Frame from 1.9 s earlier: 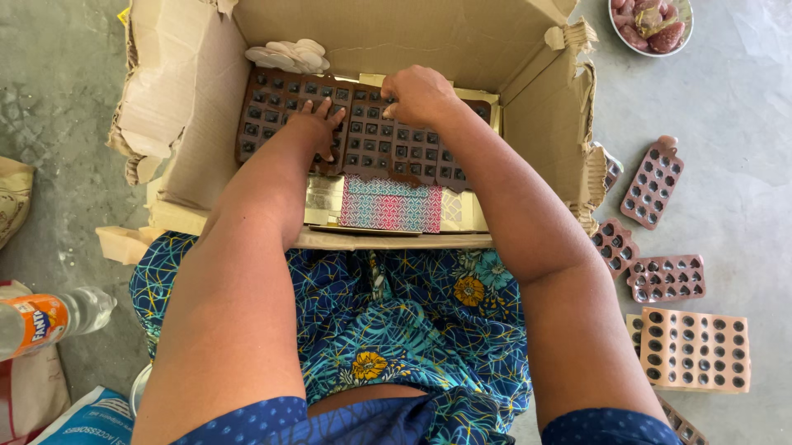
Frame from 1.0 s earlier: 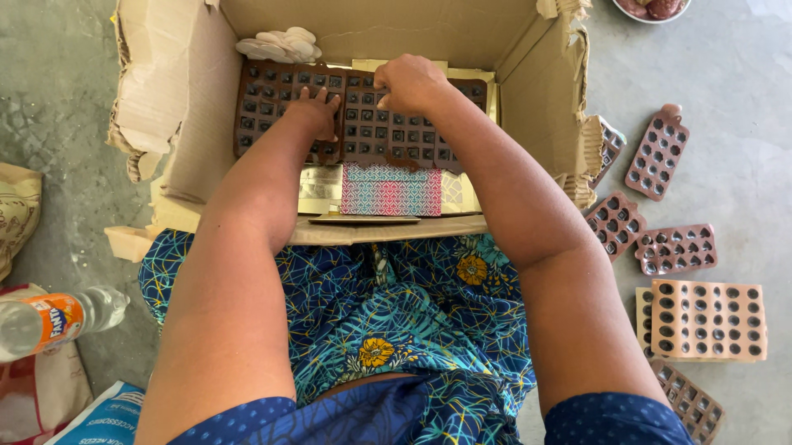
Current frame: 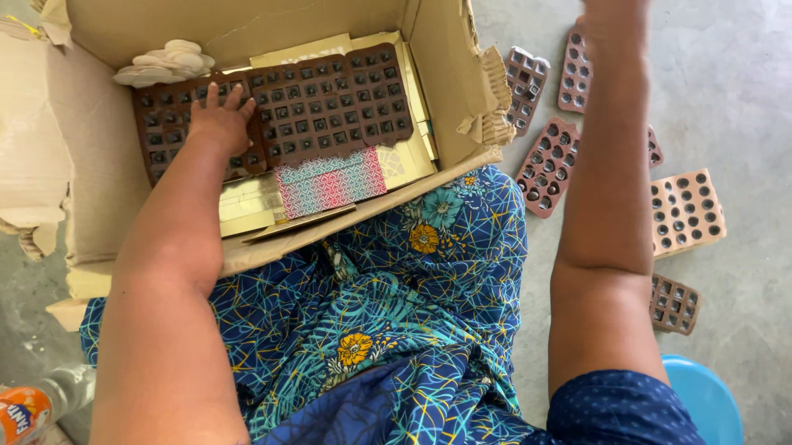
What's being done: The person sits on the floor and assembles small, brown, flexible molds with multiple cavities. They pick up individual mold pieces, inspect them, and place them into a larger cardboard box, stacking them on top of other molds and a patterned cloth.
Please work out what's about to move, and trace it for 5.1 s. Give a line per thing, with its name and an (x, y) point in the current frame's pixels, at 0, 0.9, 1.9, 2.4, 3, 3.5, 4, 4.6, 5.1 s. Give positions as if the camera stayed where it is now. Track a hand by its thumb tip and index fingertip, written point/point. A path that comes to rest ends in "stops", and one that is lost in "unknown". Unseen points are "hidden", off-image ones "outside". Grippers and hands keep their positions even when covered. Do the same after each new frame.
brown silicone mold with square cavities: (521, 91) (515, 76) outside (214, 3) (222, 42) (231, 54) (236, 58) (234, 68) (235, 71)
left hand: (249, 143)/(253, 99) (268, 147)/(270, 103) (277, 125)/(273, 88) outside (217, 24)/(215, 14) (223, 33)/(223, 20) (231, 36)/(233, 28) (226, 37)/(229, 36) (221, 39)/(225, 35)

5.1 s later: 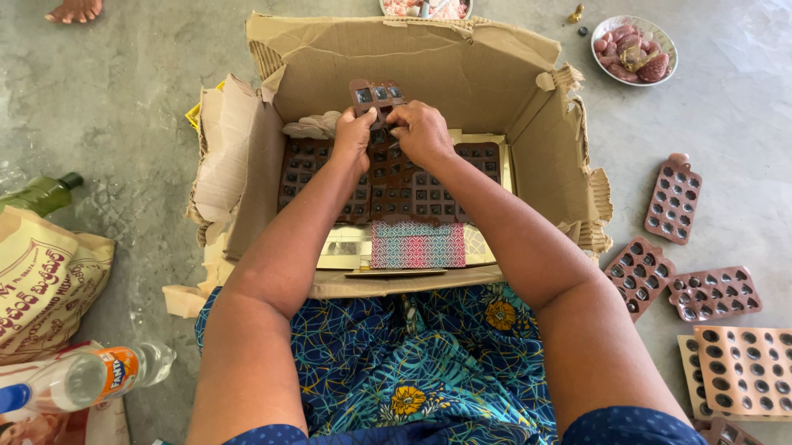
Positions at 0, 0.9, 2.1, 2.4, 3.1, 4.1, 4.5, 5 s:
brown silicone mold with square cavities: (384, 131) (391, 127) (396, 127) (397, 126) (397, 124) (400, 121) (400, 121) (394, 162)
left hand: (374, 108)/(376, 106) (382, 110)/(382, 104) (390, 111)/(390, 105) (390, 111)/(391, 104) (389, 107)/(390, 100) (390, 108)/(392, 99) (388, 112)/(387, 100) (383, 149)/(379, 149)
right hand: (395, 132)/(391, 119) (402, 115)/(396, 105) (403, 114)/(409, 108) (403, 115)/(410, 110) (402, 119)/(429, 83) (404, 109)/(417, 83) (402, 112)/(415, 85) (406, 148)/(409, 139)

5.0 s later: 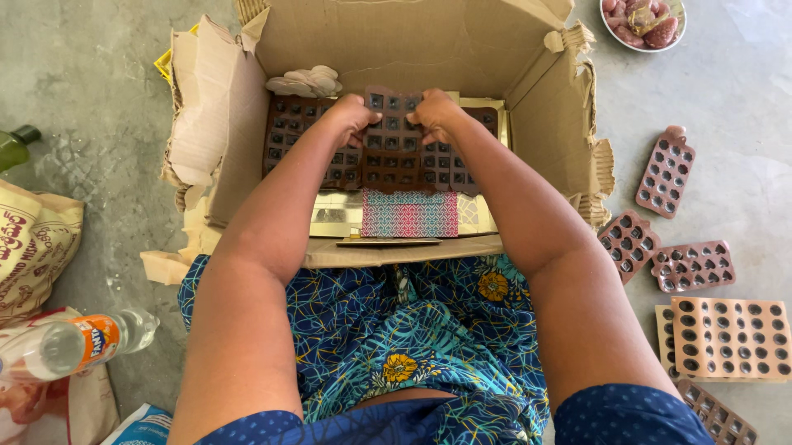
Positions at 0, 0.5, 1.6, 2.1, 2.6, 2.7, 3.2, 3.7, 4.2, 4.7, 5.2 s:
left hand: (381, 113)/(377, 113) (368, 137)/(363, 118) (336, 137)/(337, 132) (336, 140)/(339, 137) (344, 151)/(349, 149) (346, 154)/(350, 153) (347, 156)/(350, 155) (349, 157)/(351, 156) (351, 156)/(353, 153) (357, 153)/(377, 124) (362, 157)/(378, 137)
right hand: (407, 113)/(410, 104) (403, 133)/(407, 112) (407, 143)/(395, 137) (415, 156)/(401, 153) (410, 162)/(399, 158) (411, 160)/(402, 159) (402, 165)/(399, 158) (404, 164)/(398, 158) (413, 159)/(404, 158) (417, 155)/(400, 124) (423, 157)/(393, 133)

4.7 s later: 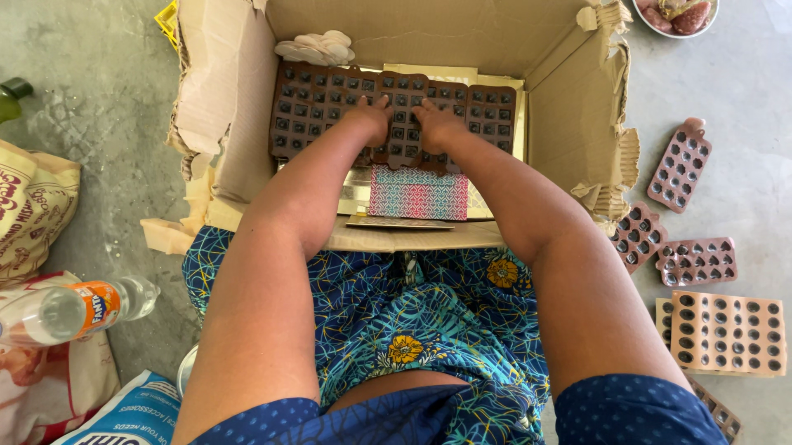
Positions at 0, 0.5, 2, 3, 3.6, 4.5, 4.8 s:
brown silicone mold with square cavities: (400, 120) (402, 120) (406, 120) (411, 120) (413, 116) (420, 124) (443, 133)
left hand: (370, 135)/(392, 107) (374, 140)/(391, 120) (384, 154)/(397, 122) (381, 155)/(387, 135) (391, 158)/(407, 119) (393, 161)/(406, 127) (384, 150)/(407, 129)
right hand: (433, 142)/(416, 108) (438, 145)/(408, 117) (430, 153)/(408, 121) (435, 148)/(407, 123) (432, 156)/(407, 123) (424, 126)/(418, 104) (465, 79)/(460, 30)

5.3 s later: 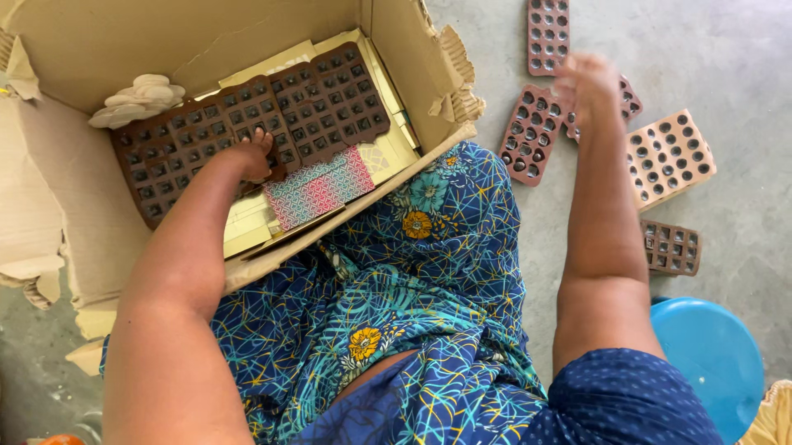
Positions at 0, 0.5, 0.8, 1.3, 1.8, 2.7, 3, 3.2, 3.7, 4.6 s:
brown silicone mold with square cavities: (260, 127) (258, 128) (257, 128) (258, 128) (242, 157) stops
reddish-brown silicone mold with mixed-shape cavities: (531, 135) (527, 132) (528, 124) (572, 11) (251, 25) (221, 53) (210, 59) (205, 60) (214, 59) (219, 69)
left hand: (263, 171)/(270, 134) (265, 173)/(269, 134) (264, 172)/(270, 133) (265, 169)/(271, 132) (240, 95)/(239, 88) (186, 53)/(195, 39) (174, 50)/(186, 46) (171, 51)/(183, 45) (184, 52)/(195, 44) (191, 54)/(203, 48)
right hand: (566, 63)/(565, 60) (530, 136)/(535, 141) (531, 122)/(530, 115) outside outside (241, 40)/(242, 28) (240, 66)/(247, 47) (241, 74)/(244, 37) (212, 90)/outside (212, 88)/(230, 9)

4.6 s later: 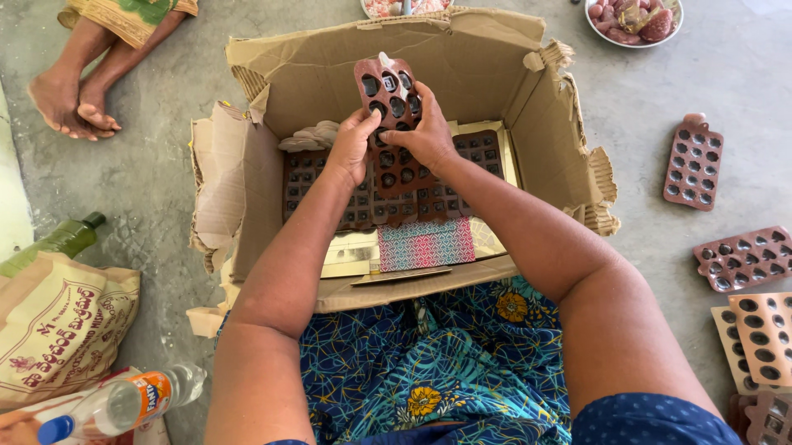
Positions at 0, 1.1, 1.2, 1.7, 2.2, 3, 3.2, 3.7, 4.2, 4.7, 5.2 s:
reddish-brown silicone mold with mixed-shape cavities: (394, 125) (375, 108) (375, 108) (377, 108) (374, 105) (380, 107) (370, 104) (369, 104) (374, 105) (383, 110) (383, 109)
left hand: (377, 110)/(387, 107) (350, 93)/(359, 87) (350, 92)/(358, 86) (353, 94)/(360, 88) (349, 92)/(358, 84) (356, 93)/(364, 89) (344, 88)/(352, 80) (343, 88)/(352, 81) (348, 90)/(356, 86) (365, 100)/(369, 95) (374, 108)/(373, 94)
right hand: (383, 139)/(417, 82) (392, 129)/(404, 96) (389, 130)/(397, 107) (391, 131)/(401, 110) (393, 122)/(396, 104) (396, 119)/(402, 90) (402, 127)/(402, 93) (400, 126)/(399, 101) (400, 116)/(397, 101) (403, 117)/(406, 98) (404, 111)/(406, 93)

